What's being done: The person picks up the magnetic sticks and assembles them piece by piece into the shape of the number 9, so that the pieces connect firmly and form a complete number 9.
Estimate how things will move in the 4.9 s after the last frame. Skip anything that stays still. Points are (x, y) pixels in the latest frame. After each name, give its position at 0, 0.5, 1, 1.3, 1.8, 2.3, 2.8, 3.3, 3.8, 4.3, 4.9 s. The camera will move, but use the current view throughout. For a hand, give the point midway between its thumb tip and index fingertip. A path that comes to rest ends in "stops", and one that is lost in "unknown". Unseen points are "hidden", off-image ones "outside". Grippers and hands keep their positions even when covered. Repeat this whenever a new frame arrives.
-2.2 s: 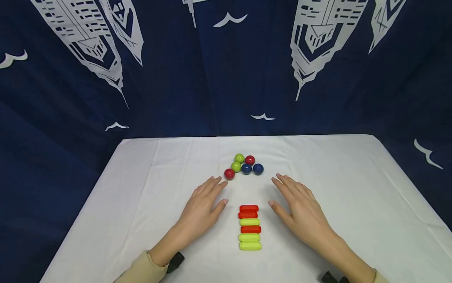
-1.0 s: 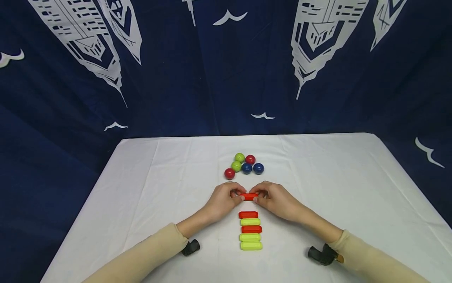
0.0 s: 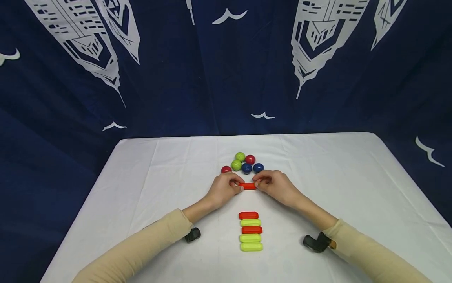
red magnetic stick: (249, 215) (249, 215) (249, 215) (249, 215) (249, 215) (249, 215) (249, 215) (249, 215) (249, 215) (248, 214) (232, 195)
blue magnetic ball: (258, 168) (259, 168) (263, 182) stops
red magnetic ball: (226, 170) (226, 170) (226, 170) (226, 170) (226, 170) (231, 183) (233, 184) (233, 181) stops
left hand: (248, 186) (248, 186) (248, 185) (247, 184) (234, 169) (238, 183) (240, 185) (238, 182) (250, 210) (256, 215) (238, 192)
right hand: (260, 182) (262, 170) (264, 183) stops

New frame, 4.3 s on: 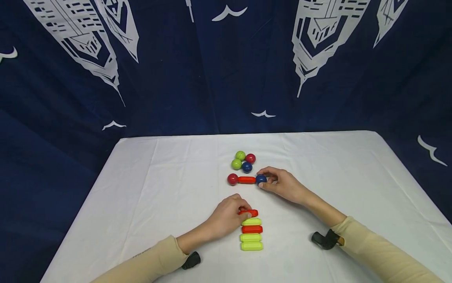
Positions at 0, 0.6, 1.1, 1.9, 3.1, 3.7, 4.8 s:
red magnetic stick: (249, 213) (232, 194) stops
green magnetic ball: (236, 164) (236, 164) (236, 164) (236, 164) (228, 164) (226, 192) (234, 205)
left hand: (256, 214) (238, 191) (236, 187) (233, 168) (233, 165) (231, 193) (240, 206)
right hand: (263, 181) (262, 181) (263, 179) (264, 178) (264, 178) (263, 178) (251, 188)

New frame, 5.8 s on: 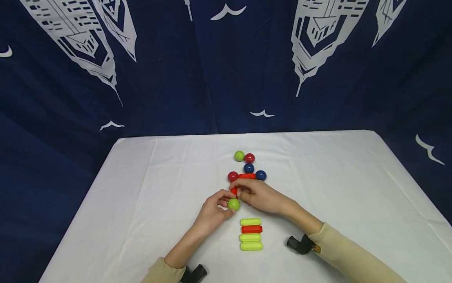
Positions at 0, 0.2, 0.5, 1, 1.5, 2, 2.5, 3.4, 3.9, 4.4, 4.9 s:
yellow-green magnetic stick: (251, 222) (251, 222) (251, 222) (251, 211) (249, 204) stops
red magnetic stick: (251, 230) (251, 230) (251, 230) (251, 230) (251, 230) (251, 230) (252, 229) (266, 191) stops
right hand: (240, 193) (246, 198) (255, 217) (254, 212) (255, 205) (261, 217) (254, 229) (270, 188) (272, 187) (274, 176) (260, 165)

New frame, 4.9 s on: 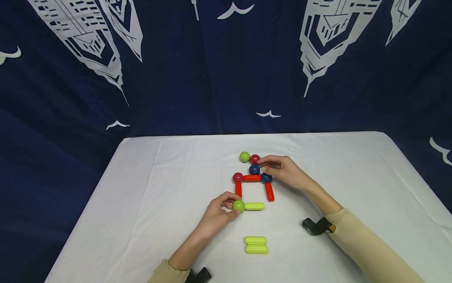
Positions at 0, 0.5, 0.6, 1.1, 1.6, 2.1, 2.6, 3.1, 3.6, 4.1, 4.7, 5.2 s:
blue magnetic ball: (254, 170) (254, 170) (255, 169) (268, 169) (272, 196) (270, 206) stops
right hand: (266, 167) (259, 168) (260, 167) (272, 169) (275, 197) (275, 203) (274, 192) (273, 190) (274, 189) (272, 201) (276, 206) (263, 239)

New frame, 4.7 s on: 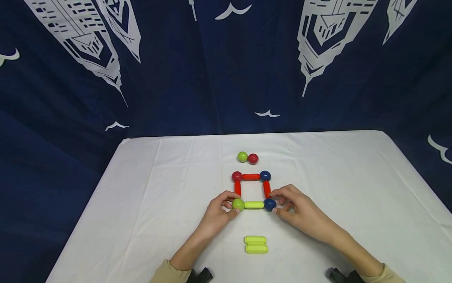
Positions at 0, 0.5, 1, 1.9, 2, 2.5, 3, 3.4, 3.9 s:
yellow-green magnetic stick: (255, 240) (255, 240) (254, 240) (273, 222) stops
right hand: (275, 205) (262, 239) (256, 240) (276, 221) (276, 220) (285, 205) (273, 168) (262, 158) (258, 158)

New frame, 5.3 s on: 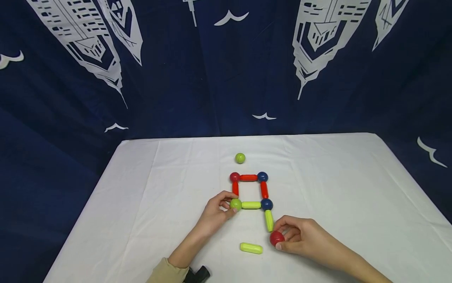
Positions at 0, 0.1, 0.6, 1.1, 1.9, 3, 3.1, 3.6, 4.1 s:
yellow-green magnetic stick: (251, 248) (251, 248) (251, 248) (252, 248) (256, 238) stops
left hand: (242, 203) (243, 203) (240, 204) (254, 238) (257, 240) (232, 173) (233, 168) (244, 157) (239, 157)

